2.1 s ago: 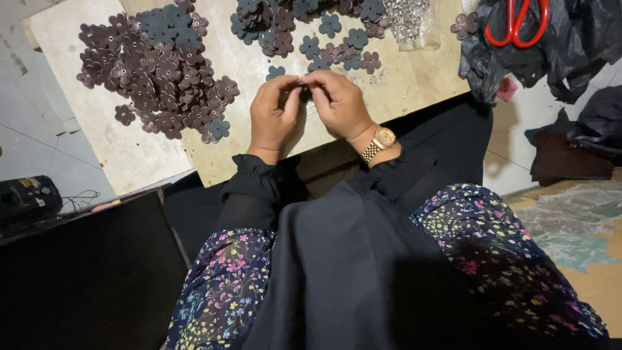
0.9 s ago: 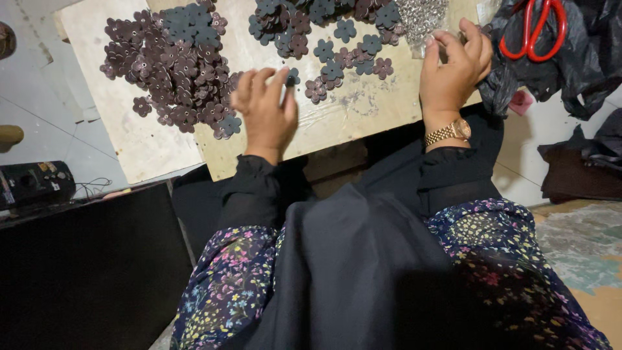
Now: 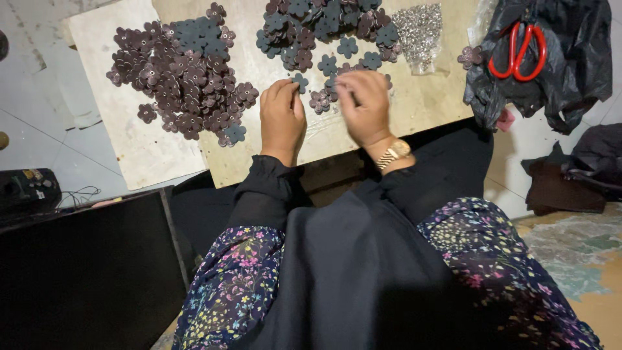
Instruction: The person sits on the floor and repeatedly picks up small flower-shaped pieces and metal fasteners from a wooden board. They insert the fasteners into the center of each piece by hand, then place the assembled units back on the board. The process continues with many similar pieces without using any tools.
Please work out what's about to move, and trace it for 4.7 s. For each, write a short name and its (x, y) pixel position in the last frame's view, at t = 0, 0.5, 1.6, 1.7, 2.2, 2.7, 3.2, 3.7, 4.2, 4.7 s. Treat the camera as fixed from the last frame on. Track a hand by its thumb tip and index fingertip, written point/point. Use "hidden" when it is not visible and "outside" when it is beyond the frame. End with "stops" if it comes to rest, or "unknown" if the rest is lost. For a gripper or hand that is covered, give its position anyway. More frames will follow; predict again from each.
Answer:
brown and teal flower piece: (298, 84) (301, 87) (313, 86) (312, 87) stops
left hand: (296, 93)/(296, 83) (291, 91)/(293, 88) (309, 94)/(312, 90) (308, 92)/(312, 90) (298, 88)/(308, 89) (304, 92)/(311, 91) stops
right hand: (340, 88)/(341, 82) (311, 93)/(312, 88) (320, 93)/(319, 87) (320, 93)/(318, 86) (323, 84)/(322, 78) (314, 96)/(314, 87) (315, 95)/(318, 90) stops

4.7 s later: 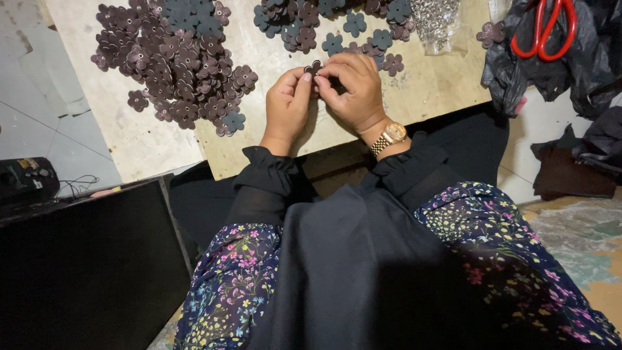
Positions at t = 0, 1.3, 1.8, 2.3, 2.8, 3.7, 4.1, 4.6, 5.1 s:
brown and teal flower piece: (314, 70) (310, 83) (308, 76) (311, 71) (314, 69) (324, 76) (322, 81) (304, 70) (302, 67)
left hand: (308, 77)/(315, 73) (314, 85)/(310, 82) (309, 82)/(306, 77) (312, 80)/(309, 74) (310, 78)/(310, 72) (319, 84)/(321, 74) (316, 83)/(320, 75) (301, 75)/(304, 67) (298, 77)/(300, 59)
right hand: (320, 79)/(325, 74) (324, 84)/(323, 79) (322, 83)/(321, 77) (326, 85)/(323, 76) (331, 81)/(333, 77) (332, 78)/(335, 68) (333, 77)/(334, 70) (400, 51)/(403, 45) (401, 50)/(403, 39)

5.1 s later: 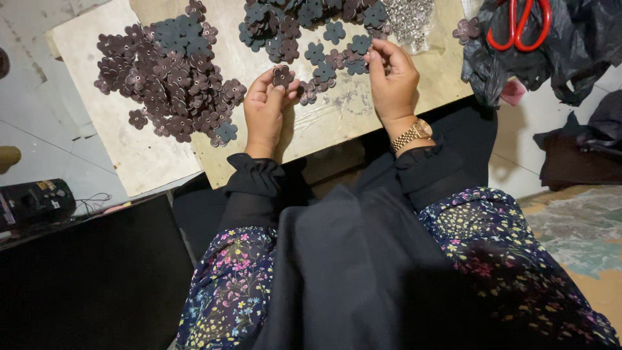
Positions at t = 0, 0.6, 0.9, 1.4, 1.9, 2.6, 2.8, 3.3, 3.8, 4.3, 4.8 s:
brown and teal flower piece: (283, 76) (277, 83) (232, 102) hidden hidden hidden hidden hidden hidden hidden hidden
brown and teal flower piece: (306, 92) (306, 92) (306, 92) (307, 89) (306, 85) (308, 86) (311, 85) (310, 85) (306, 82) (293, 77) (299, 78)
left hand: (279, 86)/(280, 68) (273, 88)/(276, 80) (235, 100)/(230, 97) (310, 98)/(296, 85) (303, 88)/(299, 84) (304, 91)/(307, 88) (304, 90)/(305, 87) (305, 92)/(307, 87) (301, 89)/(304, 83) (289, 86)/(289, 79) (294, 87)/(297, 82)
right hand: (373, 53)/(374, 42) (365, 54)/(367, 50) (367, 56)/(369, 51) (375, 54)/(375, 49) (362, 59)/(368, 55) (315, 89)/(319, 85) (329, 75)/(334, 72) (318, 95)/(313, 88) (323, 89)/(318, 83) (317, 105)/(317, 100) (315, 103)/(318, 98)

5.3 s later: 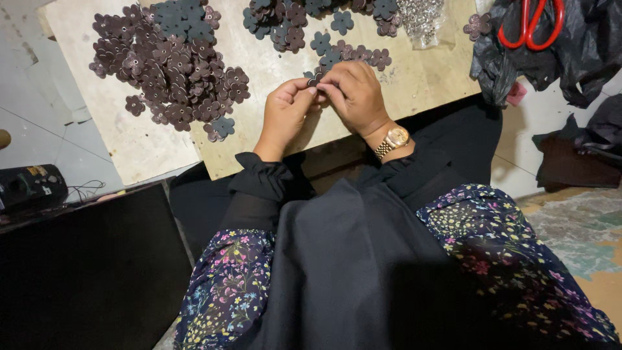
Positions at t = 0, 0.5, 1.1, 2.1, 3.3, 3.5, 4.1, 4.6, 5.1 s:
brown and teal flower piece: (315, 84) (314, 84) (318, 84) (306, 75) (309, 73) (311, 73) (309, 72) (312, 73) (314, 79)
left hand: (311, 90)/(317, 84) (309, 89)/(316, 84) (309, 89)/(313, 82) (304, 81)/(306, 73) (305, 74)/(309, 66) (308, 73)/(313, 68) (299, 69)/(306, 68) (310, 78)/(313, 70) (310, 83)/(312, 75)
right hand: (322, 85)/(327, 80) (322, 93)/(319, 85) (342, 85)/(335, 77) (430, 34)/(433, 24) (434, 32)/(441, 20) (435, 32)/(441, 13) (435, 25)/(440, 23) (385, 53)/(394, 39) (319, 80)/(317, 71)

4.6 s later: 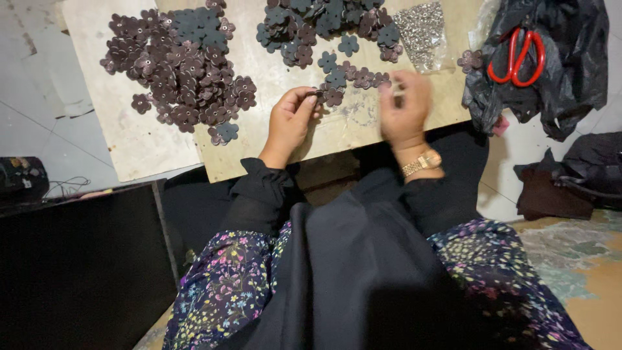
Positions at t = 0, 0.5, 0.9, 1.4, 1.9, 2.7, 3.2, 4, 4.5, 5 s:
brown and teal flower piece: (316, 94) (318, 101) (324, 99) (293, 92) (246, 102) hidden hidden hidden hidden hidden
left hand: (313, 99)/(317, 92) (314, 103)/(316, 97) (318, 107)/(316, 100) (287, 97)/(288, 90) (258, 104)/(234, 84) (319, 98)/(319, 91) (318, 96)/(313, 88) (313, 100)/(316, 96) stops
right hand: (384, 84)/(393, 73) (323, 102)/(322, 94) (337, 102)/(337, 92) (442, 61)/(446, 51) (435, 58)/(440, 58) (386, 76)/(388, 75) (329, 95)/(328, 89) (323, 104)/(324, 98) (325, 105)/(332, 98) (324, 107)/(325, 101)

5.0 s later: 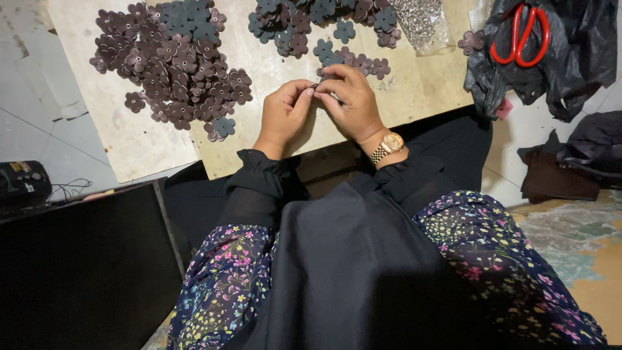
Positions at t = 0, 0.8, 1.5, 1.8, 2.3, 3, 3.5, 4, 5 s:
brown and teal flower piece: (317, 87) (322, 89) (320, 85) (317, 86) (300, 78) hidden hidden hidden hidden
left hand: (310, 91)/(313, 87) (313, 95)/(318, 88) (315, 92)/(310, 79) (310, 91)/(307, 87) (295, 84)/(293, 77) (321, 94)/(315, 80) (326, 89)/(320, 77) (316, 89)/(318, 78) (314, 89)/(314, 85)
right hand: (321, 95)/(323, 88) (324, 92)/(332, 82) (329, 86)/(334, 70) (343, 80)/(340, 67) (434, 51)/(432, 45) (426, 50)/(423, 36) (438, 42)/(439, 38) (352, 76)/(355, 74) (330, 85)/(332, 82)

